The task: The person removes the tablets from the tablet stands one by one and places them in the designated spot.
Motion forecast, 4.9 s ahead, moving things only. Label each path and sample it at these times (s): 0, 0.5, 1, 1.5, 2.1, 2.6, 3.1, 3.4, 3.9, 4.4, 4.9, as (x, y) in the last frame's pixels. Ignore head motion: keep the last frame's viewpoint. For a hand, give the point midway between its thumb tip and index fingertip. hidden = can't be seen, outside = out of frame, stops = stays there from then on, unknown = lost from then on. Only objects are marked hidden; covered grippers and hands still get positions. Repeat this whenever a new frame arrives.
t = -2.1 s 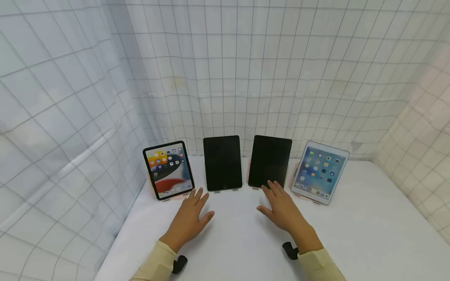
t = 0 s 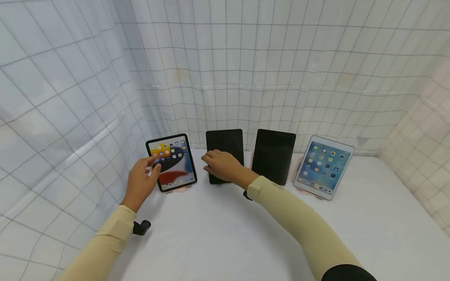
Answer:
black-framed tablet with colorful screen: (172, 162) (172, 162) (172, 162) (172, 162) (172, 162) (172, 163) (170, 164) (171, 165) (170, 177) (170, 187) (170, 198)
left hand: (152, 161) (147, 157) (141, 155) (142, 152) (141, 150) (141, 153) (140, 153) (140, 153) (140, 160) (140, 167) (142, 174)
right hand: (197, 164) (192, 157) (183, 152) (183, 145) (181, 142) (182, 144) (182, 146) (184, 147) (185, 156) (184, 165) (186, 174)

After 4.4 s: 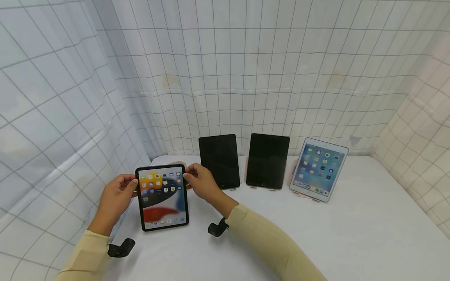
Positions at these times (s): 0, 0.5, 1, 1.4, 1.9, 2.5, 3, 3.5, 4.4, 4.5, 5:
black-framed tablet with colorful screen: (162, 197) (163, 209) (161, 220) (161, 226) (162, 233) (162, 237) stops
left hand: (130, 178) (133, 186) (134, 196) (136, 202) (139, 208) (140, 213) stops
right hand: (177, 174) (179, 183) (178, 194) (180, 200) (181, 206) (182, 210) stops

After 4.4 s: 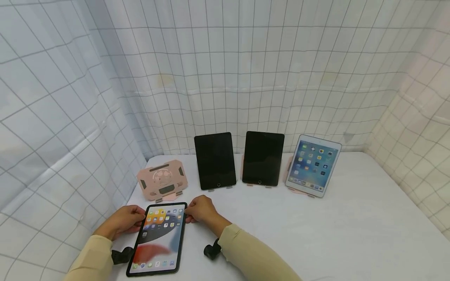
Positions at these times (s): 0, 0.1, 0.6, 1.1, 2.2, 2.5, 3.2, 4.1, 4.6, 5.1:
left hand: (139, 215) (139, 215) (139, 213) (161, 190) (184, 149) (186, 148) (188, 147) stops
right hand: (179, 212) (179, 212) (180, 211) (196, 195) (225, 148) (226, 143) (224, 141) (226, 143) stops

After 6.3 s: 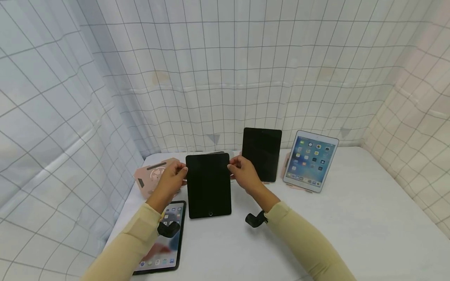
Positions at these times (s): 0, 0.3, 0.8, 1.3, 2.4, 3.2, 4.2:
black tablet with dark screen: (209, 186) (207, 192) (205, 201) (205, 208) (204, 223) (203, 230) (203, 231)
left hand: (180, 168) (178, 174) (176, 181) (177, 187) (177, 200) (178, 207) (177, 210)
right hand: (222, 164) (220, 171) (218, 178) (218, 184) (218, 198) (219, 206) (218, 208)

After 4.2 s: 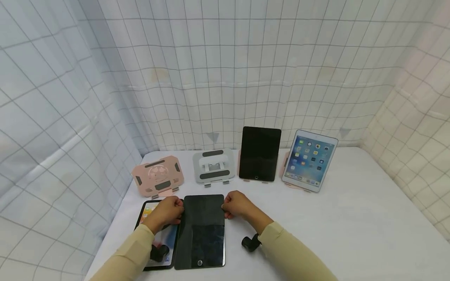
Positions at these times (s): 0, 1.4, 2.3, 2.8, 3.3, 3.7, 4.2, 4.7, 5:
left hand: (175, 209) (174, 210) (175, 209) (179, 207) (190, 190) (195, 182) (213, 162) (224, 145) (228, 144)
right hand: (216, 207) (216, 207) (216, 207) (216, 206) (231, 192) (255, 179) (271, 165) (274, 152) (273, 144)

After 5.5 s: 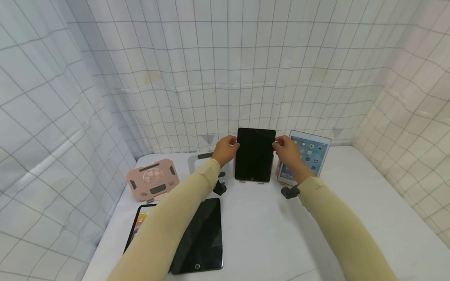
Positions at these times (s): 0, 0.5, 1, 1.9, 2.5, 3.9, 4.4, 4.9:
black tablet with dark screen: (255, 155) (255, 155) (255, 155) (250, 165) (248, 178) (245, 203) (245, 209) (245, 215)
left hand: (230, 141) (230, 140) (230, 140) (224, 149) (221, 161) (216, 184) (216, 189) (216, 194)
right hand: (267, 141) (267, 141) (268, 142) (264, 149) (262, 160) (257, 181) (257, 185) (256, 191)

